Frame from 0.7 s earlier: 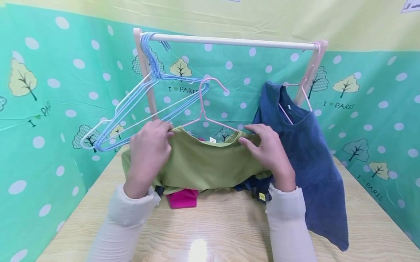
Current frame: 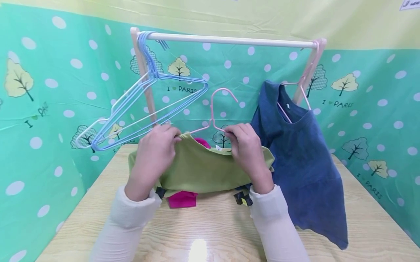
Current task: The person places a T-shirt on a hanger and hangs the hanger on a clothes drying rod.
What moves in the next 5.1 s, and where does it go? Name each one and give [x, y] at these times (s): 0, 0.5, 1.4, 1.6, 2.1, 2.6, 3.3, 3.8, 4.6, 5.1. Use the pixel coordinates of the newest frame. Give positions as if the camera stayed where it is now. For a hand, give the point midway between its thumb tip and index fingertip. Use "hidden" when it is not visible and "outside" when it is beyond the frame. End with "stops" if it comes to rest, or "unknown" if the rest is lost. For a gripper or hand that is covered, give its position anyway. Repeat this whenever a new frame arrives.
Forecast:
olive green T-shirt: [202, 170] [203, 167] [203, 167] [203, 167] [203, 168] [200, 169] [197, 171] [197, 172] [197, 168] [205, 155]
pink wire hanger: [213, 125] [218, 123] [218, 124] [217, 124] [217, 124] [217, 125] [219, 127] [224, 131] [209, 118] [218, 91]
left hand: [176, 138] [169, 143] [177, 143] [177, 143] [178, 141] [178, 142] [181, 145] [182, 147] [131, 126] [114, 122]
right hand: [224, 132] [229, 130] [229, 131] [229, 132] [229, 128] [209, 137] [209, 130] [213, 132] [198, 121] [207, 95]

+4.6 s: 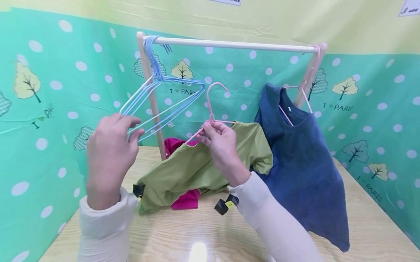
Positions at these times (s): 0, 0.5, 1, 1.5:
olive green T-shirt: [200, 169] [208, 156] [220, 150] hidden
pink wire hanger: [212, 120] [221, 94] [240, 75] hidden
left hand: [136, 127] [120, 123] [118, 125] unknown
right hand: [201, 123] [211, 98] [230, 81] unknown

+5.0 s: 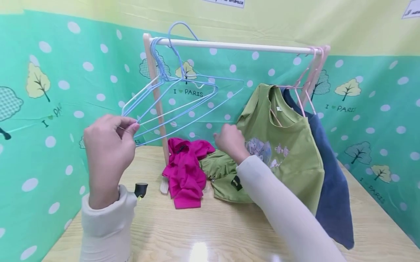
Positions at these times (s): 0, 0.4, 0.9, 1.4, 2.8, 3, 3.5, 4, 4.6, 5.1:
light blue wire hanger: [182, 86] [188, 91] [198, 108] [202, 113] [193, 111] [191, 111] [190, 113] [189, 115] [199, 117] [200, 114]
magenta T-shirt: [186, 172] [186, 172] [186, 172] [189, 172] [193, 172] [196, 170] [198, 169] stops
left hand: [131, 124] [134, 129] [148, 136] [154, 136] [140, 135] [138, 136] [134, 137] [131, 140] [140, 143] [142, 142]
right hand: [214, 138] [196, 152] [188, 155] [206, 160] [209, 146] [219, 140] [230, 134] [236, 131] [233, 129] [227, 123]

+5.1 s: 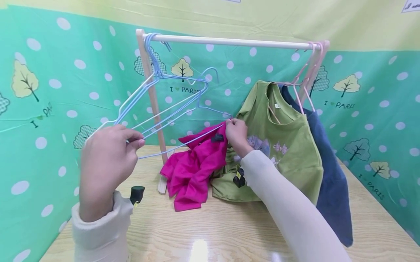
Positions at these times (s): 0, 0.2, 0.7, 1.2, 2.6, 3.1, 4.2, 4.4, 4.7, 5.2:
light blue wire hanger: [197, 112] [197, 109] [188, 111] [198, 113] [197, 113] [203, 117] [204, 123] [206, 123] [204, 123] [212, 126]
left hand: [137, 142] [137, 141] [127, 142] [142, 144] [138, 140] [145, 139] [145, 142] [147, 142] [145, 141] [153, 143]
right hand: [225, 121] [224, 118] [232, 119] [226, 116] [230, 119] [226, 120] [231, 130] [229, 130] [225, 128] [222, 125]

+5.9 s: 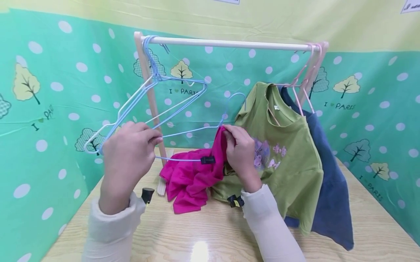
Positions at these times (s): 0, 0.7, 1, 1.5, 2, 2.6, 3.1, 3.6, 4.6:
light blue wire hanger: [217, 128] [219, 125] [219, 125] [221, 124] [221, 124] [222, 123] [222, 125] [227, 120] [231, 121]
magenta T-shirt: [195, 173] [205, 175] [214, 168] [186, 164] [184, 166] [187, 166] [185, 166] [213, 164] [188, 157]
left hand: [156, 137] [205, 155] [216, 167] [221, 179] [211, 184] [214, 189] [216, 186] [206, 174] [172, 139]
right hand: [222, 127] [228, 125] [229, 124] [231, 124] [231, 124] [232, 124] [231, 125] [236, 123] [241, 125]

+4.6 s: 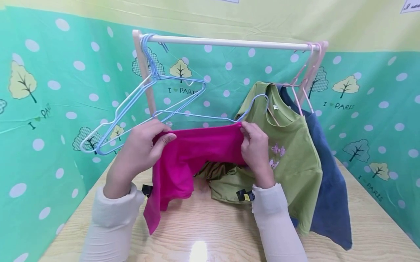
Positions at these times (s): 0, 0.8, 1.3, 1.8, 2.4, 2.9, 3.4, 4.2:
light blue wire hanger: [230, 120] [228, 130] [220, 133] [226, 130] [230, 121] [231, 123] [229, 124] [226, 124]
magenta T-shirt: [187, 156] [182, 157] [183, 165] [183, 161] [188, 148] [182, 148] [184, 152] [185, 155]
left hand: [171, 138] [160, 134] [170, 150] [167, 139] [153, 138] [133, 121] [144, 130] [158, 130]
right hand: [240, 124] [231, 133] [224, 135] [230, 129] [240, 124] [239, 125] [238, 124] [234, 124]

